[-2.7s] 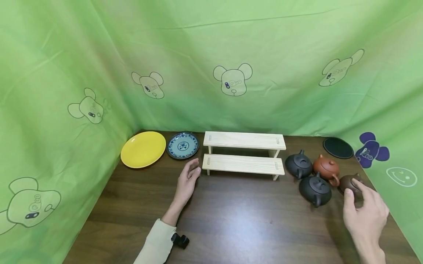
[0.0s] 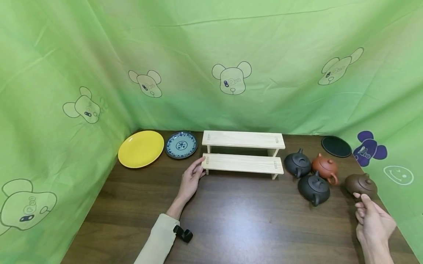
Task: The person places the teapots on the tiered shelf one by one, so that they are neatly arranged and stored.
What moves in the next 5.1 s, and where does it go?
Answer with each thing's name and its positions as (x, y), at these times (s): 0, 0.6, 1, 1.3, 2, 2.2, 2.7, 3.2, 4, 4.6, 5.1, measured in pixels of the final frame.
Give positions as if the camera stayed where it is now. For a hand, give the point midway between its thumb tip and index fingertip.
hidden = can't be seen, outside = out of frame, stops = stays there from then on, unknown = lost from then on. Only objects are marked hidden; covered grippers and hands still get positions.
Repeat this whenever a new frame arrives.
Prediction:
brown clay teapot: (360, 186) (370, 185) (374, 184) (366, 180) (329, 167) (320, 163) (296, 156) (278, 153) (254, 146) (239, 141) (228, 138)
right hand: (366, 196) (374, 199) (378, 197) (373, 195) (340, 185) (327, 181) (302, 171) (283, 167) (259, 158) (240, 152) (229, 149)

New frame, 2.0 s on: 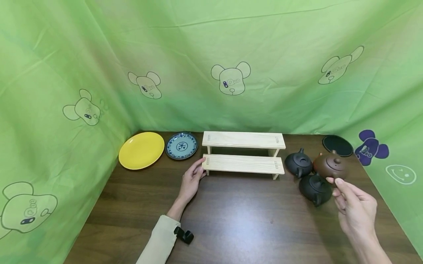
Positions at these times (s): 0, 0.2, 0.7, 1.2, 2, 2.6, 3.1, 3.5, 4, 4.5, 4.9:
brown clay teapot: (330, 166) (321, 163) (296, 156) (278, 153) (254, 147) (239, 141) (228, 139) (224, 136) (221, 134) stops
right hand: (341, 185) (328, 181) (303, 172) (284, 167) (259, 158) (240, 153) (229, 149) (224, 146) (221, 143) (220, 141) (219, 140)

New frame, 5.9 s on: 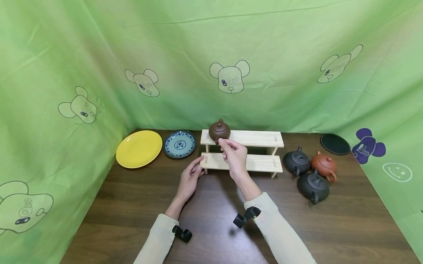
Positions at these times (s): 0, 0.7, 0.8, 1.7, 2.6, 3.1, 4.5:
right hand: (222, 140) (228, 146) (230, 146) (244, 149) (270, 155) (286, 160) (336, 170)

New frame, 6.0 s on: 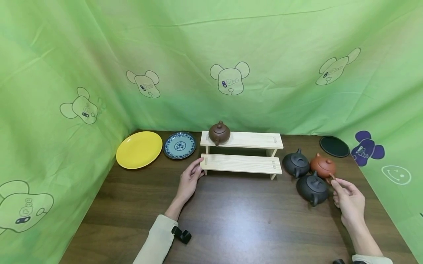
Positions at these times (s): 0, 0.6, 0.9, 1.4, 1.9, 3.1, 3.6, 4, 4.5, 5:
red-orange clay teapot: (323, 166) (323, 167) (323, 167) (324, 168) (329, 168) (334, 159) (318, 156) (309, 153) (297, 150) (285, 146)
right hand: (339, 182) (336, 180) (336, 180) (336, 180) (340, 180) (344, 173) (330, 171) (320, 167) (307, 164) (292, 159)

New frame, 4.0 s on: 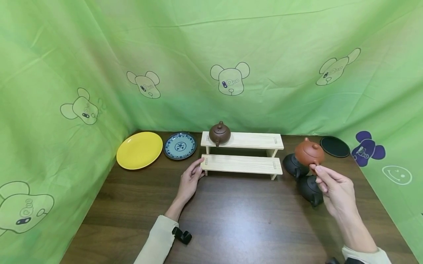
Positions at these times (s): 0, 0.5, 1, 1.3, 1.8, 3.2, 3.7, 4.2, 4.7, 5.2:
red-orange clay teapot: (309, 153) (297, 150) (285, 146) (280, 143) (273, 138) (267, 136) stops
right hand: (320, 168) (307, 164) (293, 159) (287, 154) (279, 148) (271, 145) (271, 145) (273, 146) (279, 149) (286, 156)

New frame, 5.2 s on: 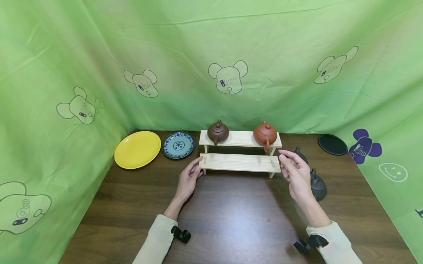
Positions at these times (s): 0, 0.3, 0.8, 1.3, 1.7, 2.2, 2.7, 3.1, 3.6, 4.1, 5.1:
right hand: (284, 154) (287, 159) (297, 169) (310, 179) (318, 189) (328, 197) (322, 204) (313, 202) (314, 199) (315, 200) (320, 202)

